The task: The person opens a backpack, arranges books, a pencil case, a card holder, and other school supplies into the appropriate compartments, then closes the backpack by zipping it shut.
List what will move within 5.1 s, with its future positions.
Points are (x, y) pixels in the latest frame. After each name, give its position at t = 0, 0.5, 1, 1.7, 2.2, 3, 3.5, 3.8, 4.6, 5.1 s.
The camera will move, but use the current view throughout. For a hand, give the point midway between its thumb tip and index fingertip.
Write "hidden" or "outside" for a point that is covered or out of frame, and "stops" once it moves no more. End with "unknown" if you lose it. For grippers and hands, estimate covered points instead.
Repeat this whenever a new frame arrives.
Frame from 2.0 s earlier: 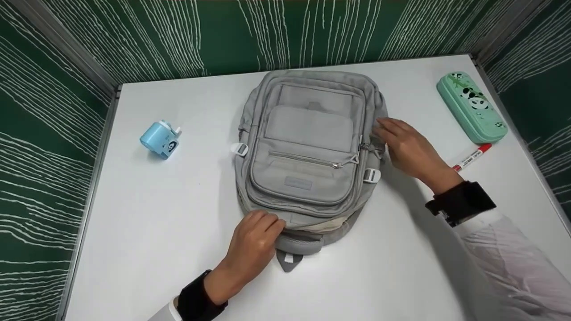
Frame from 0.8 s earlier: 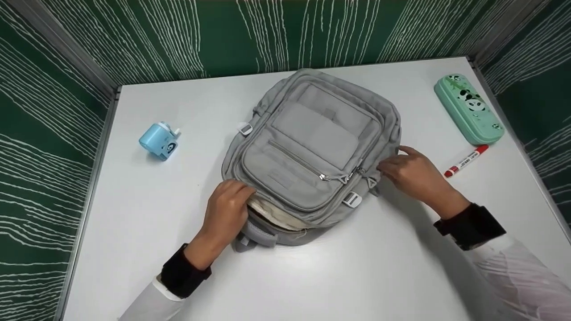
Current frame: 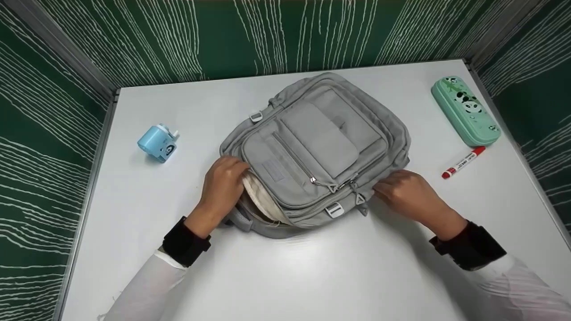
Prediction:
gray backpack: (315, 152) (320, 150) (324, 146) (323, 145) (323, 146) (323, 145) (321, 145) (320, 144) (323, 144) (325, 145)
left hand: (256, 166) (259, 148) (261, 130) (269, 150) (337, 220) (344, 223) (339, 216) (331, 216) (276, 219) (250, 206)
right hand: (394, 191) (384, 203) (371, 204) (369, 196) (371, 194) (372, 192) (371, 192) (371, 192) (374, 196) (377, 198)

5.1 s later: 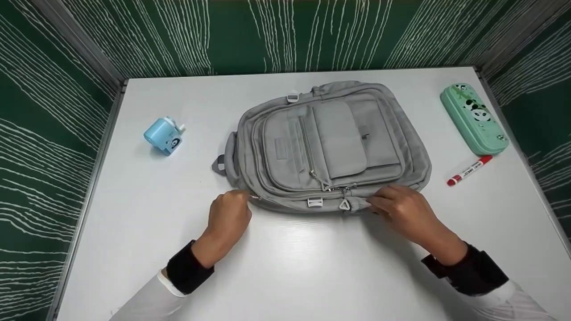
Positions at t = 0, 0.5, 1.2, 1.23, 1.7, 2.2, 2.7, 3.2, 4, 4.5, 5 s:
gray backpack: (332, 146) (333, 146) (336, 148) (336, 148) (336, 148) (339, 152) (340, 155) (338, 161) (327, 166) stops
left hand: (254, 204) (255, 205) (278, 225) (278, 225) (288, 234) (308, 241) (274, 218) (253, 215) (264, 229) (281, 237) (274, 226)
right hand: (381, 202) (388, 197) (415, 176) (415, 176) (357, 201) (326, 223) (336, 230) (351, 231) (367, 227) (313, 234) (320, 238)

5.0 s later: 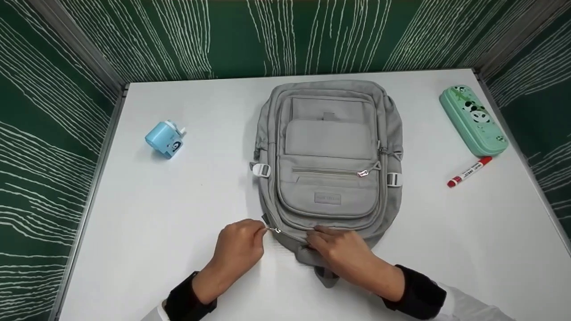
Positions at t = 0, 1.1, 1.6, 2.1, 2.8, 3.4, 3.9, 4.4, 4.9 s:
left hand: (275, 228) (262, 178) (261, 174) (308, 212) (316, 242) (291, 236) (271, 222) (302, 243) (273, 228)
right hand: (322, 240) (337, 245) (339, 245) (336, 244) (339, 236) (406, 153) (400, 163) (403, 176) (396, 191)

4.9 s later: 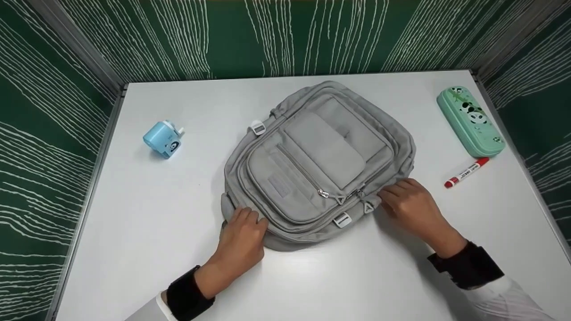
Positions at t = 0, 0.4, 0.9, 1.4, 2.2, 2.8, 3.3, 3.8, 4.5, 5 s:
gray backpack: (319, 166) (320, 162) (321, 156) (321, 153) (321, 153) (321, 153) (322, 154) (325, 153) (329, 153) (332, 155)
left hand: (269, 229) (256, 213) (251, 185) (250, 172) (337, 209) (335, 209) (335, 207) (283, 199) (247, 184) (266, 207)
right hand: (393, 193) (386, 207) (371, 214) (365, 213) (361, 217) (361, 203) (362, 196) (372, 196) (380, 196) (386, 188)

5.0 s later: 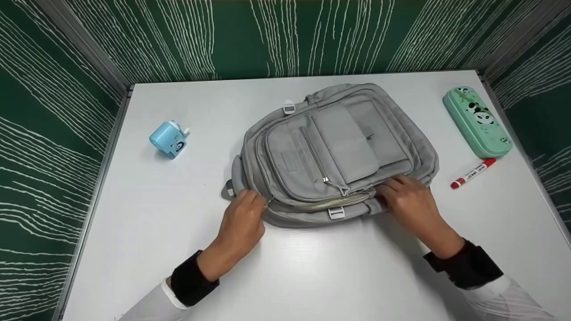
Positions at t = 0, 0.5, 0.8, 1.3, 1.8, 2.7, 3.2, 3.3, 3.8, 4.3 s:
gray backpack: (337, 155) (336, 159) (335, 161) (335, 161) (335, 162) (336, 166) (333, 169) (331, 170) stops
left hand: (271, 207) (290, 224) (301, 232) (309, 228) (308, 224) (256, 188) (257, 201) (258, 207) (278, 227) (289, 231)
right hand: (392, 188) (400, 178) (402, 172) (367, 190) (332, 219) (352, 227) (369, 222) (371, 220) (389, 207) (350, 224)

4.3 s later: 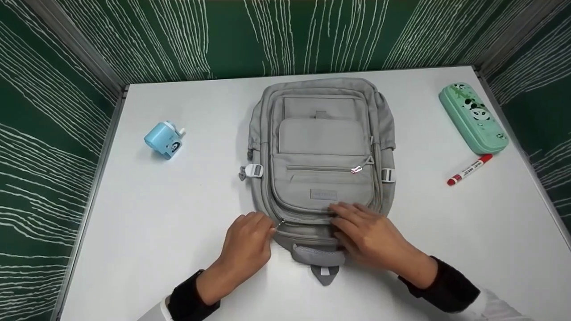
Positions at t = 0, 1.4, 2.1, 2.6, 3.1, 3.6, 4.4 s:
blue pencil sharpener: (163, 140) (163, 140) (163, 140) (163, 140) (163, 140) (164, 134) (227, 165)
left hand: (285, 230) (257, 169) (262, 143) (262, 140) (191, 133) (175, 134) (240, 161)
right hand: (346, 223) (335, 225) (337, 227) (340, 215) (346, 186) (349, 157) (354, 141)

